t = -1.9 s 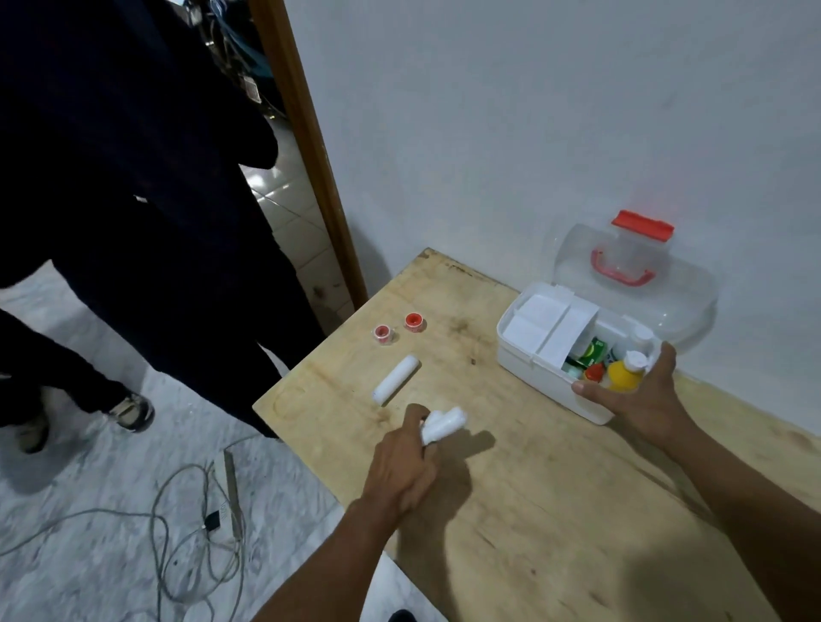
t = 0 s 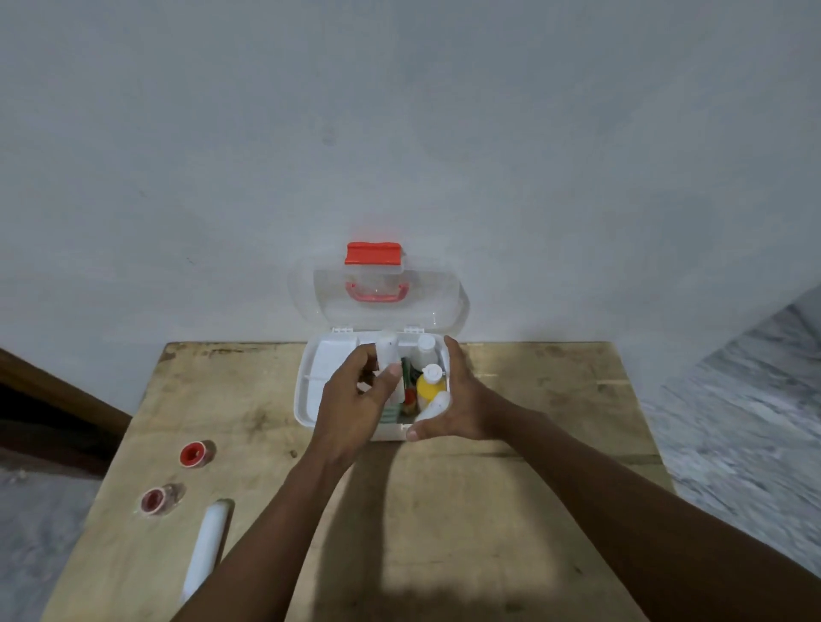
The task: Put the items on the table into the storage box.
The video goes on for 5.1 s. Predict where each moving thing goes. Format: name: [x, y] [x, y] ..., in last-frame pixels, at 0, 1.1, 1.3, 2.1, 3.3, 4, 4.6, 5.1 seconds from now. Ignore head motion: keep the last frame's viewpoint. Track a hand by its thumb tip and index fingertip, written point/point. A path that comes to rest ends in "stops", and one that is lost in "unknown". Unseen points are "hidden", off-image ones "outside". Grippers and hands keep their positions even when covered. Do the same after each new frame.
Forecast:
long white bandage roll: [205, 549] [205, 549] [205, 549] hidden [346, 366] [363, 386] stops
red tape roll: [194, 454] [194, 454] [194, 454] [194, 454] [194, 454] [194, 454] [194, 454] [250, 414]
left hand: [395, 363]/[398, 362] [401, 404]/[413, 414] [392, 393]/[408, 403] [222, 547]/[214, 503] [349, 393]/[340, 347] [349, 411]/[337, 378] [181, 509]/[164, 470] [242, 420]/[245, 412]

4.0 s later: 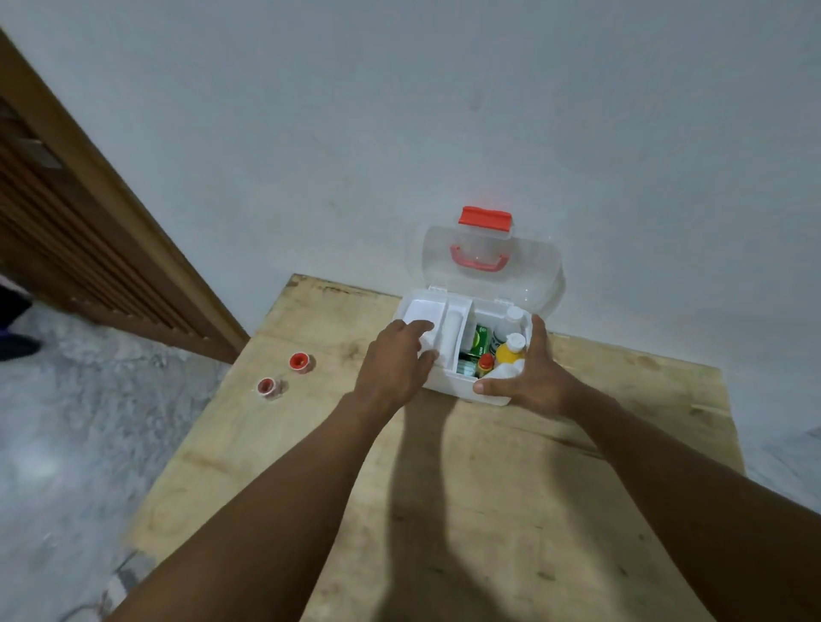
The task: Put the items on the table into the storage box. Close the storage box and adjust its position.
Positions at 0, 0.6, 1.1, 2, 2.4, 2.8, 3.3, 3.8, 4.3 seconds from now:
red tape roll: [299, 362] [299, 362] [346, 341] [433, 303] [424, 304] stops
left hand: [433, 352]/[428, 322] [283, 395]/[276, 362] [339, 341]/[343, 335] [448, 311]/[428, 262] [451, 333]/[421, 285] [445, 371]/[413, 316] [436, 372]/[408, 316] [428, 374]/[399, 316] [428, 370]/[399, 317]
right hand: [472, 390]/[521, 310] [468, 389]/[513, 311] [463, 383]/[527, 313] [477, 389]/[531, 314] [473, 386]/[522, 310] [467, 387]/[524, 311] [520, 253]/[550, 219] [476, 269]/[503, 233] [459, 306]/[475, 305]

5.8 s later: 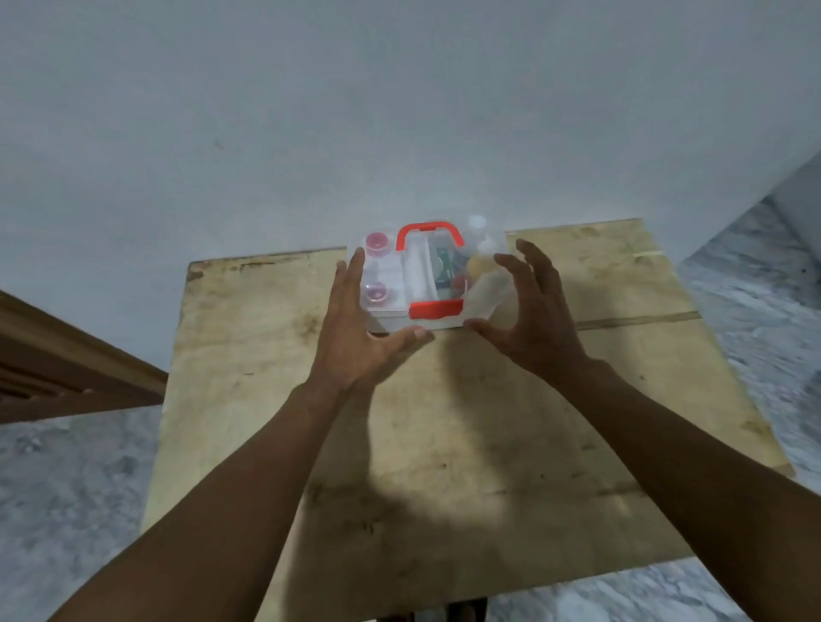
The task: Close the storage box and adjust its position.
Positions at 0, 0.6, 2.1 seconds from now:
clear storage box with red handle: [428, 272] [431, 277] [424, 246]
left hand: [431, 322]/[376, 245] [430, 314]/[365, 263] [425, 289]/[364, 232]
right hand: [462, 322]/[495, 257] [443, 318]/[500, 261] [442, 281]/[488, 212]

